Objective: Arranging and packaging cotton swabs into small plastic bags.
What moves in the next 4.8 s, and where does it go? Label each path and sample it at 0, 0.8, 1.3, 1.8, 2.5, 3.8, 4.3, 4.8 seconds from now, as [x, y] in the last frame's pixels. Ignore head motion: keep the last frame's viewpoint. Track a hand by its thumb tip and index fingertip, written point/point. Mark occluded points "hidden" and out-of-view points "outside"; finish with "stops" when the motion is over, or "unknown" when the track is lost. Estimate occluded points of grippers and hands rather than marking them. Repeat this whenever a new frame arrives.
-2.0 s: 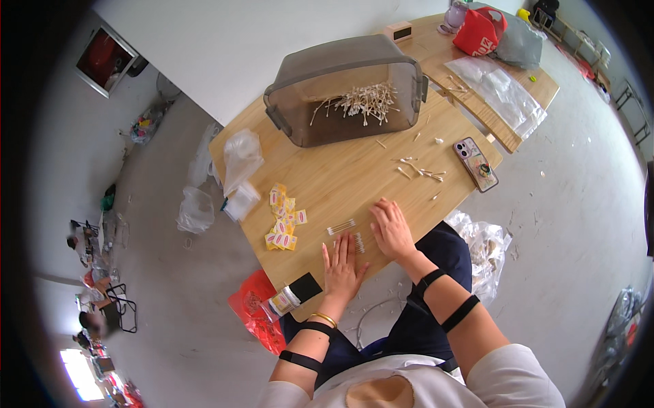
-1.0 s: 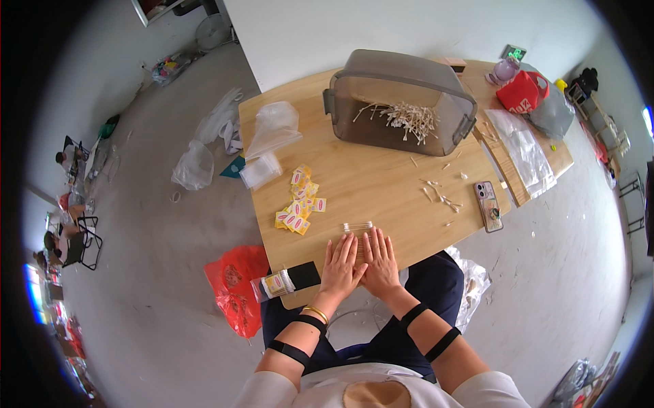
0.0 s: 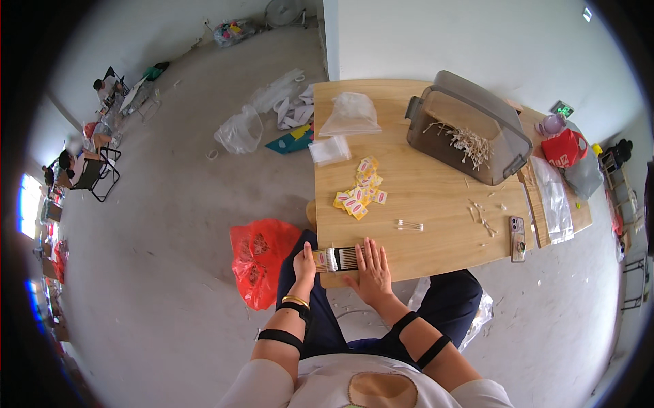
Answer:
small clear plastic bag with yellow label: [326, 260] [327, 260] [326, 257] [314, 261] [284, 254] [369, 337] [407, 331] [409, 335]
first bunch of cotton swabs: [345, 259] [331, 259] hidden hidden hidden hidden hidden hidden
left hand: [307, 240]/[313, 256] [309, 241]/[312, 253] [321, 252]/[316, 252] [324, 254]/[320, 253] [287, 252]/[291, 249] [361, 312]/[364, 300] [390, 309]/[393, 295] [390, 305]/[394, 297]
right hand: [344, 277]/[360, 244] [327, 279]/[345, 243] [347, 265]/[345, 245] [335, 264]/[329, 252] [301, 259]/[302, 257] [376, 321]/[377, 313] [410, 316]/[413, 303] [417, 308]/[416, 300]

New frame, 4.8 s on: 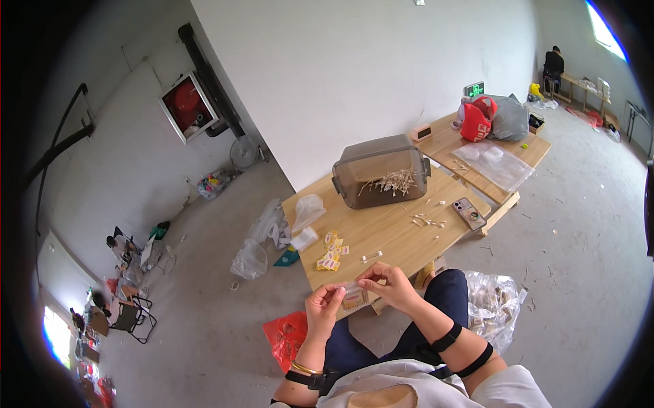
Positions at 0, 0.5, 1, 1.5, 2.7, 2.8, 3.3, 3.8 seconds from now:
small clear plastic bag with yellow label: [353, 296] [348, 297] [351, 299] [357, 294] [350, 291] [347, 291] [360, 272] [369, 273]
left hand: [342, 290]/[344, 285] [338, 290]/[340, 286] [343, 291]/[341, 290] [351, 285]/[345, 289] [360, 295]/[355, 291] [359, 294]/[356, 291] [354, 302]/[354, 292] [349, 285]/[350, 275]
right hand: [359, 284]/[360, 282] [355, 285]/[357, 282] [354, 287]/[359, 283] [359, 284]/[365, 285] [354, 287]/[354, 284] [351, 288]/[354, 284] [369, 255]/[371, 257] [386, 256]/[387, 257]

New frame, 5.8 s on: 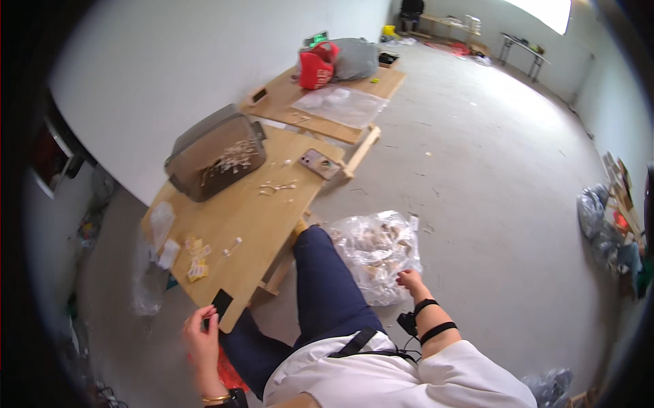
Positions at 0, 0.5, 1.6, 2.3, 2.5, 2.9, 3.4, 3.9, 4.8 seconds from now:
small empty clear plastic bag: hidden hidden [178, 261] [212, 297] [211, 301] [203, 311] [205, 324] [209, 326] [219, 313]
left hand: [214, 316]/[211, 309] [232, 299]/[228, 295] [178, 272]/[178, 277] [203, 309]/[207, 312] [210, 309]/[213, 311] [209, 312]/[216, 315] [233, 325]/[195, 298] [232, 328]/[207, 314] [239, 320]/[217, 302]
right hand: [397, 273]/[396, 273] [357, 214]/[348, 217] [266, 258]/[265, 264] [230, 288]/[232, 292] [228, 294]/[234, 295] [218, 317]/[224, 312] [218, 318]/[225, 315] [224, 317]/[231, 317] [254, 298]/[257, 301]

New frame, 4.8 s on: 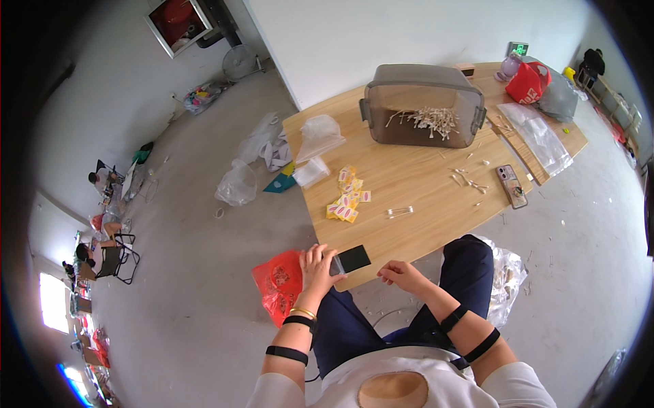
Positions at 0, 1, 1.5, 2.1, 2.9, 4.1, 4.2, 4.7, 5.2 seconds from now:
second bunch of cotton swabs: hidden hidden [439, 135] [441, 144] [400, 204] [397, 216] [399, 215] [406, 216] [406, 217]
left hand: [343, 278]/[333, 250] [404, 246]/[393, 218] [398, 251]/[391, 224] unknown
right hand: [381, 270]/[379, 274] [417, 195]/[418, 194] [426, 136]/[446, 127] [436, 147]/[438, 142] [403, 202]/[406, 185] [400, 218]/[392, 210] [411, 208]/[405, 198] [418, 222]/[416, 207] [440, 212]/[439, 209]

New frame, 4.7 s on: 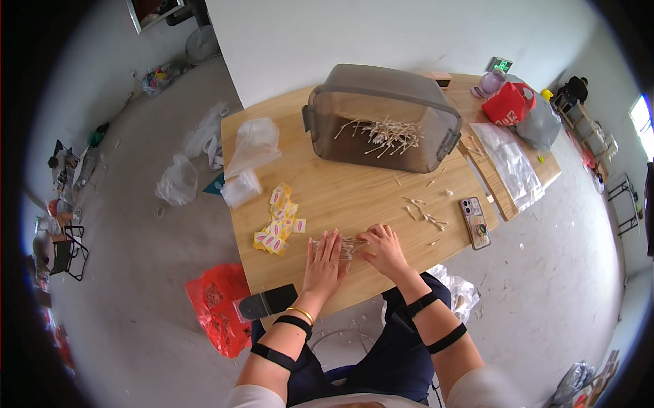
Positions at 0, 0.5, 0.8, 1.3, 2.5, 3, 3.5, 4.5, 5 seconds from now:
second bunch of cotton swabs: [346, 248] [347, 248] [344, 249] [337, 255] [341, 250] [338, 250] [339, 247] [332, 248] [332, 246]
left hand: [346, 265]/[341, 236] [336, 257]/[339, 243] [339, 266]/[341, 250] [339, 264]/[334, 236] [354, 267]/[335, 233] [352, 271]/[332, 235] [349, 264]/[334, 227] [356, 299]/[335, 268] [354, 276]/[333, 245]
right hand: [360, 254]/[360, 238] [387, 245]/[386, 242] [361, 237]/[361, 232] [346, 245]/[341, 233] [367, 234]/[371, 222] [365, 235]/[369, 223] unknown

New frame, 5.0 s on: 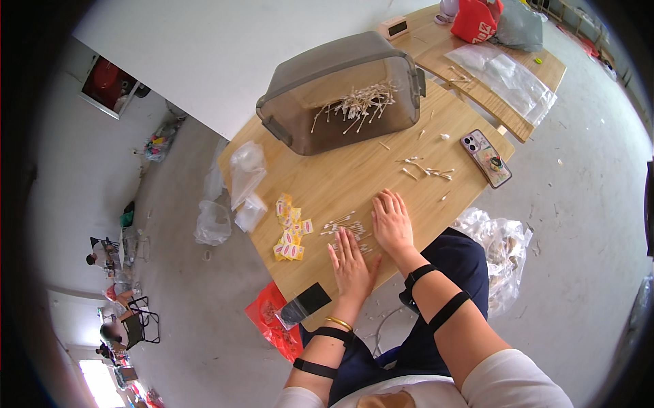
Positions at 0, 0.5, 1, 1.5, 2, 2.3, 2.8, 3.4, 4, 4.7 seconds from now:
left hand: [378, 255]/[347, 232] [378, 259]/[349, 234] [372, 249]/[344, 224] [360, 236]/[332, 214] [343, 232]/[326, 209] [342, 238]/[318, 216] [371, 236]/[342, 212] [343, 249]/[323, 230] [378, 247]/[345, 223] [343, 235]/[328, 216]

